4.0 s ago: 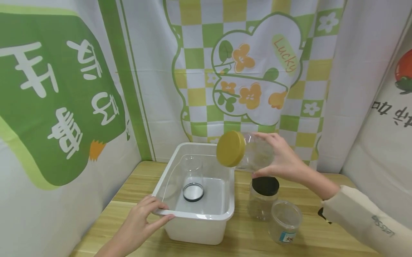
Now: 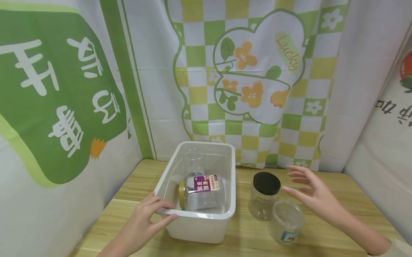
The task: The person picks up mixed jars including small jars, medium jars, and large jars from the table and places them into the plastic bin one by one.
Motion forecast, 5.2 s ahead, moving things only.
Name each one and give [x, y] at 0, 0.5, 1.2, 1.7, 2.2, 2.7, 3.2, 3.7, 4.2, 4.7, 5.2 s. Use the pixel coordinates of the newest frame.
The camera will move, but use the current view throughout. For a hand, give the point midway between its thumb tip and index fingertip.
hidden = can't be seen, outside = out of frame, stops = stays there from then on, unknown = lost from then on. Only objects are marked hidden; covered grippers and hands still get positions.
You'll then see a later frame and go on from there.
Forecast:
small clear jar with blue label: [286, 222] [286, 222] [286, 222] [286, 222] [287, 223] [286, 222] [289, 220] [291, 216] [292, 213] [293, 208] [290, 202]
right hand: [279, 176] [288, 189] [285, 204] [286, 209] [282, 215] [280, 215] [282, 213] [283, 210] [283, 207] [282, 201] [278, 193]

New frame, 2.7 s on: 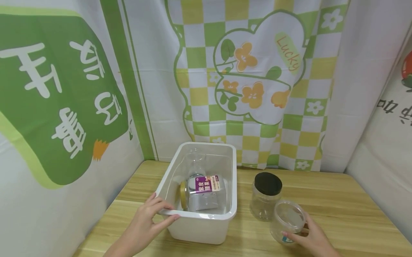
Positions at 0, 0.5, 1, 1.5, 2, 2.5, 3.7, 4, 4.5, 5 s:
small clear jar with blue label: [288, 222] [290, 220] [292, 216] [292, 213] [293, 207] [290, 201] [269, 178] [262, 173] [253, 169] [242, 166]
right hand: [281, 215] [284, 213] [285, 210] [284, 207] [283, 201] [279, 194] [260, 169] [253, 165] [243, 161] [233, 156]

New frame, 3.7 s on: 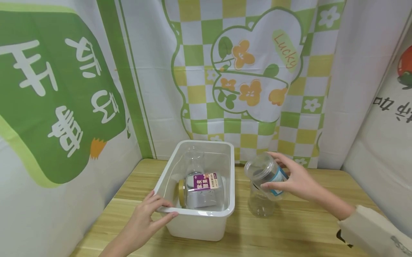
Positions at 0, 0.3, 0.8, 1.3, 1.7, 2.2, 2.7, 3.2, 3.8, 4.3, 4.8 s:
small clear jar with blue label: [267, 176] [260, 171] [251, 167] [239, 164] [229, 160] [218, 156] [210, 159] [203, 166] [206, 201] stops
right hand: [258, 167] [251, 163] [241, 158] [230, 154] [220, 152] [209, 149] [200, 152] [194, 160] [201, 155] [221, 155] [241, 154]

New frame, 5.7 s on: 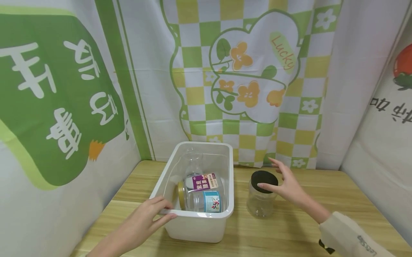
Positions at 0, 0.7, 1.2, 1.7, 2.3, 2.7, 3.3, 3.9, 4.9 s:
clear jar with black lid: [261, 194] [261, 194] [261, 194] [263, 194] [262, 194] [262, 194] [265, 193] [270, 193] [273, 185]
right hand: [257, 170] [263, 181] [266, 184] [263, 186] [261, 183] [260, 180] [260, 179] [260, 178] [259, 172]

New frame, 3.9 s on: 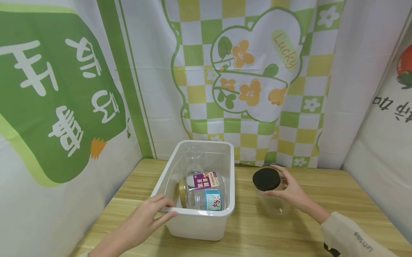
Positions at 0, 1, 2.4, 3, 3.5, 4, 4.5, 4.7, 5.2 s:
clear jar with black lid: [271, 192] [274, 184] [261, 164] [252, 157] [242, 153] [234, 148] [223, 147] [219, 148] [209, 152]
right hand: [261, 177] [260, 171] [244, 153] [235, 146] [224, 144] [214, 138] [204, 137] [201, 138] [191, 143]

